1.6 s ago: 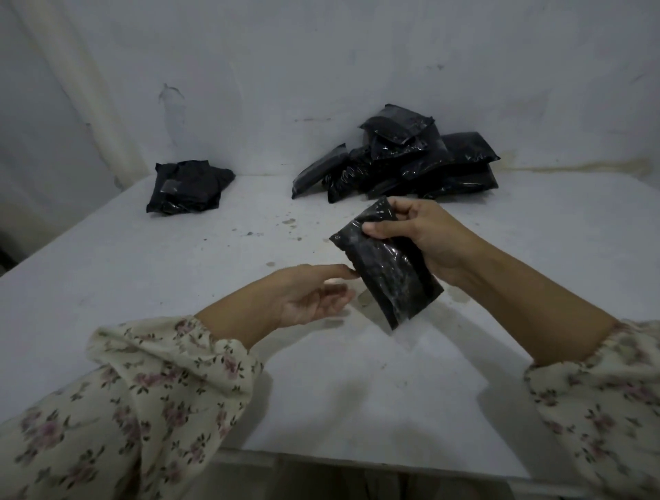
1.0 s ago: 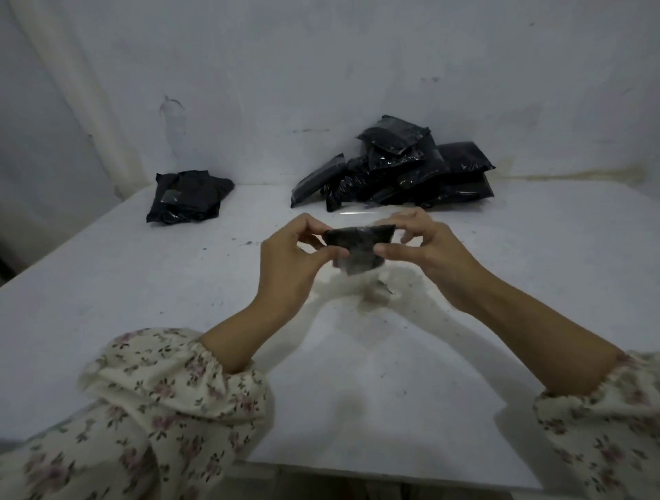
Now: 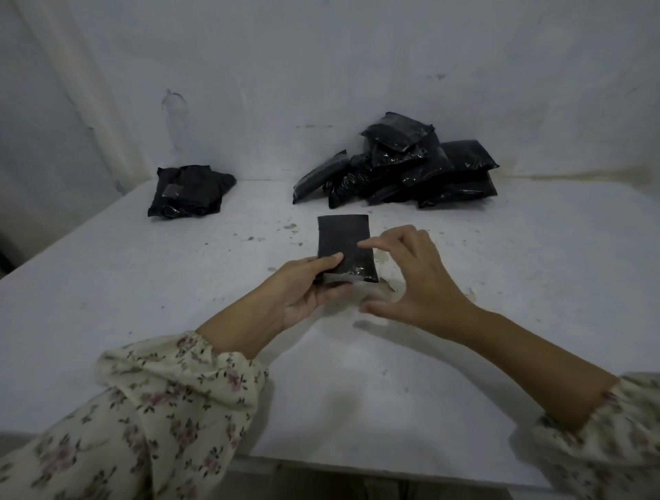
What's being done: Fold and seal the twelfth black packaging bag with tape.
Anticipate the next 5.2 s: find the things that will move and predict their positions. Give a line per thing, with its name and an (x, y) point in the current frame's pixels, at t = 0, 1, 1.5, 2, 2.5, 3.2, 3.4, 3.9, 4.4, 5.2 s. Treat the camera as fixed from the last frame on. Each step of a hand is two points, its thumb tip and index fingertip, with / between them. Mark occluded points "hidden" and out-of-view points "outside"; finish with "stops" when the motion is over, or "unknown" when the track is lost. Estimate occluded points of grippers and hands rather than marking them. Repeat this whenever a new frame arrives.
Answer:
small glossy black packet: (345, 248) (357, 252) (367, 241) (366, 276) (360, 290) (358, 288) (354, 290) (333, 263) (419, 168) (433, 139)
left hand: (343, 257)/(350, 264) (357, 279)/(351, 261) (334, 283)/(345, 249) (360, 245)/(345, 228) (359, 243)/(367, 246) (363, 242)/(368, 240) (359, 243)/(350, 232) (317, 217)/(300, 214) (367, 235)/(359, 221) (370, 228)/(366, 215)
right hand: (356, 302)/(356, 246) (365, 257)/(388, 235) (450, 208)/(370, 230) (366, 250)/(356, 248) (381, 225)/(374, 238) (371, 241)/(366, 233) (365, 250)/(367, 252) (338, 274)/(337, 278) (423, 186)/(433, 186) (442, 134)/(462, 150)

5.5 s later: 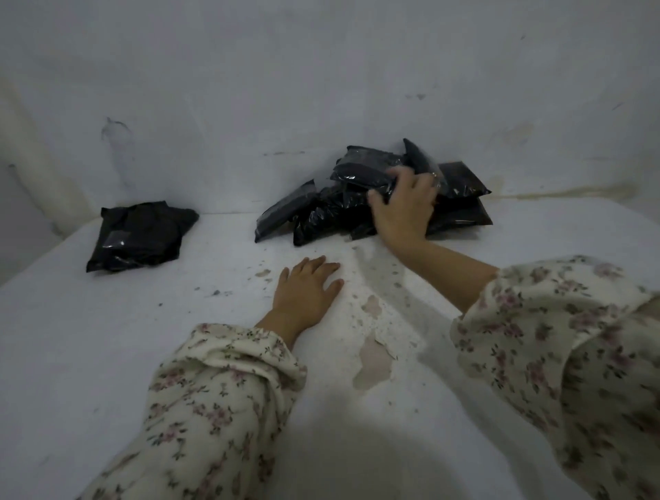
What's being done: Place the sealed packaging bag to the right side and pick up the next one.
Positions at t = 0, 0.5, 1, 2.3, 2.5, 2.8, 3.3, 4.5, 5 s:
long crinkled black bag: (146, 229) (146, 229) (146, 229) (246, 262) (274, 264) (339, 318) (380, 339) (398, 340) (371, 346)
wide flat black mailer bag: (113, 253) (113, 253) (113, 253) (213, 240) (236, 244) (253, 281) stops
left hand: (339, 277)/(336, 259) (178, 297)/(180, 280) (175, 288)/(171, 274) (217, 270)/(201, 273) (242, 261)/(243, 270) (313, 291)/(316, 284) (356, 299)/(364, 293) (355, 296)/(372, 294) (345, 290)/(354, 297)
right hand: (372, 190)/(391, 172) (184, 264)/(199, 260) (142, 237)/(183, 252) (224, 285)/(256, 268) (270, 294)/(289, 281) (348, 327)/(340, 310) (396, 311)/(388, 301) (405, 301)/(398, 296) (377, 327)/(373, 311)

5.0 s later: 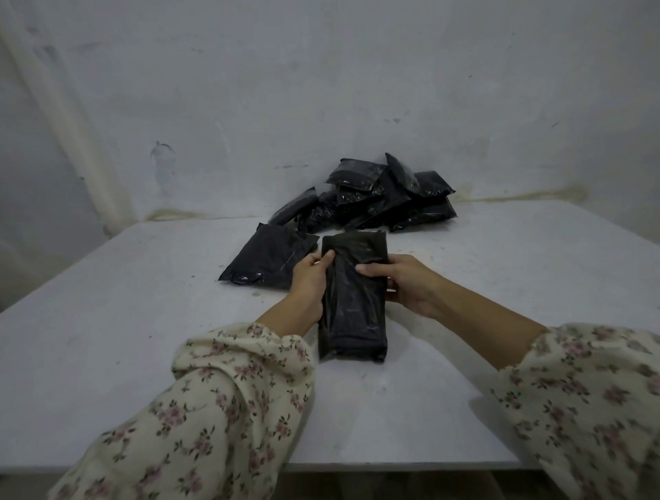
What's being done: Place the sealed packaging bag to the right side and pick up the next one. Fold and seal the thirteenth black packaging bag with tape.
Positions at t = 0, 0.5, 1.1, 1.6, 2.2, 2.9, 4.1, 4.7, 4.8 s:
long crinkled black bag: (354, 296) (361, 290) (367, 285) (366, 273) (362, 272) (362, 267) (357, 283) (388, 266) (387, 254)
left hand: (333, 252)/(340, 257) (334, 249)/(341, 245) (325, 241)/(337, 242) (343, 257)/(350, 259) (340, 255)/(351, 250) (342, 233)/(352, 230) (320, 250)/(341, 235) (337, 210)/(356, 220) (337, 218)/(345, 215)
right hand: (354, 270)/(353, 263) (361, 255)/(361, 242) (349, 243)/(352, 248) (375, 271)/(362, 254) (380, 239)/(374, 244) (372, 237)/(362, 233) (376, 252)/(368, 253) (350, 247)/(357, 223) (372, 231)/(376, 213)

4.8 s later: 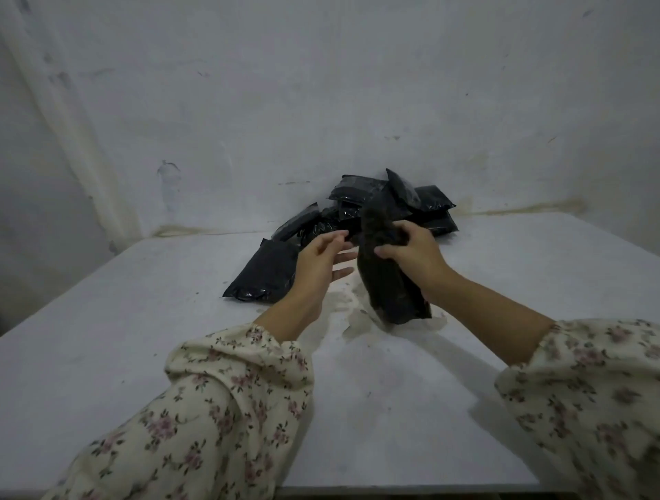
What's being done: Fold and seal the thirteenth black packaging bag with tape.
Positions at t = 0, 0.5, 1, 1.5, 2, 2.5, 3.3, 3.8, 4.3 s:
long crinkled black bag: (390, 270) (377, 292) (377, 306) (375, 305) (373, 292) (376, 293) (377, 304) (384, 306) (386, 312)
left hand: (340, 236)/(347, 232) (358, 261)/(362, 250) (341, 279)/(346, 283) (343, 277)/(350, 274) (349, 252)/(353, 249) (372, 255)/(367, 248) (372, 251)/(368, 245) (361, 247)/(374, 247) (363, 282)/(363, 257)
right hand: (374, 248)/(377, 230) (385, 258)/(377, 248) (396, 267)/(374, 262) (392, 267)/(377, 258) (378, 242)/(382, 230) (383, 244)/(383, 232) (377, 241)/(374, 253) (383, 255)/(376, 248) (393, 258)/(383, 254)

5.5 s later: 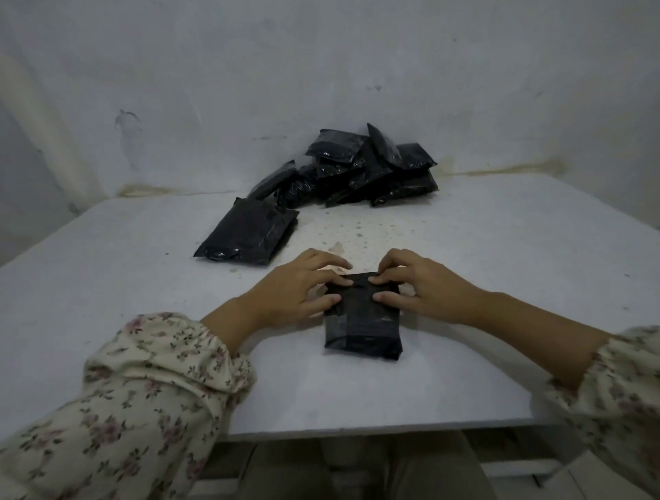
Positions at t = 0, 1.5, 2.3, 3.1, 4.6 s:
long crinkled black bag: (363, 314) (610, 307) (629, 298) (654, 319) outside
left hand: (340, 290)/(350, 284) (588, 278)/(601, 268) (608, 272)/(624, 262) (632, 290)/(656, 282) outside
right hand: (374, 293)/(368, 278) (647, 266)/(632, 262) (656, 266)/(635, 262) outside outside

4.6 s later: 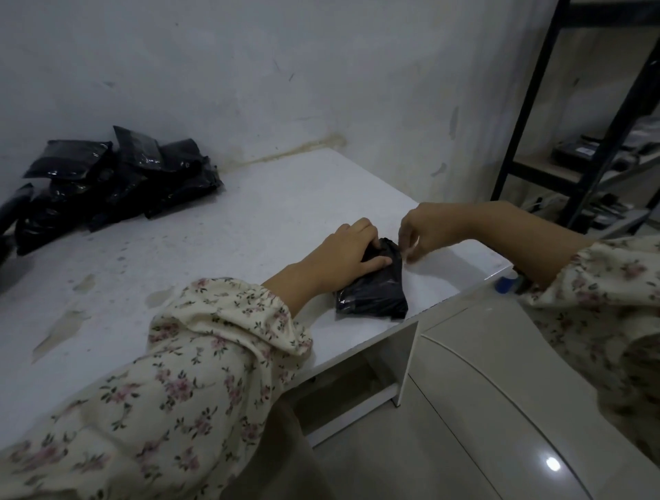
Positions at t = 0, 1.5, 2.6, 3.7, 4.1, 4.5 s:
long crinkled black bag: (374, 282) (356, 266) (193, 302) (172, 307) stops
strip of clear tape: (403, 254) (344, 188) (178, 187) (152, 228) (157, 244) (153, 248)
left hand: (389, 258)/(374, 251) (361, 238)/(368, 230) (199, 271)/(216, 256) (142, 249)/(145, 244) (130, 249)/(137, 249) (117, 260)/(114, 261)
right hand: (406, 261)/(402, 254) (361, 194)/(355, 193) (180, 179)/(196, 210) (170, 203)/(149, 235) (170, 205)/(155, 236) (174, 237)/(175, 240)

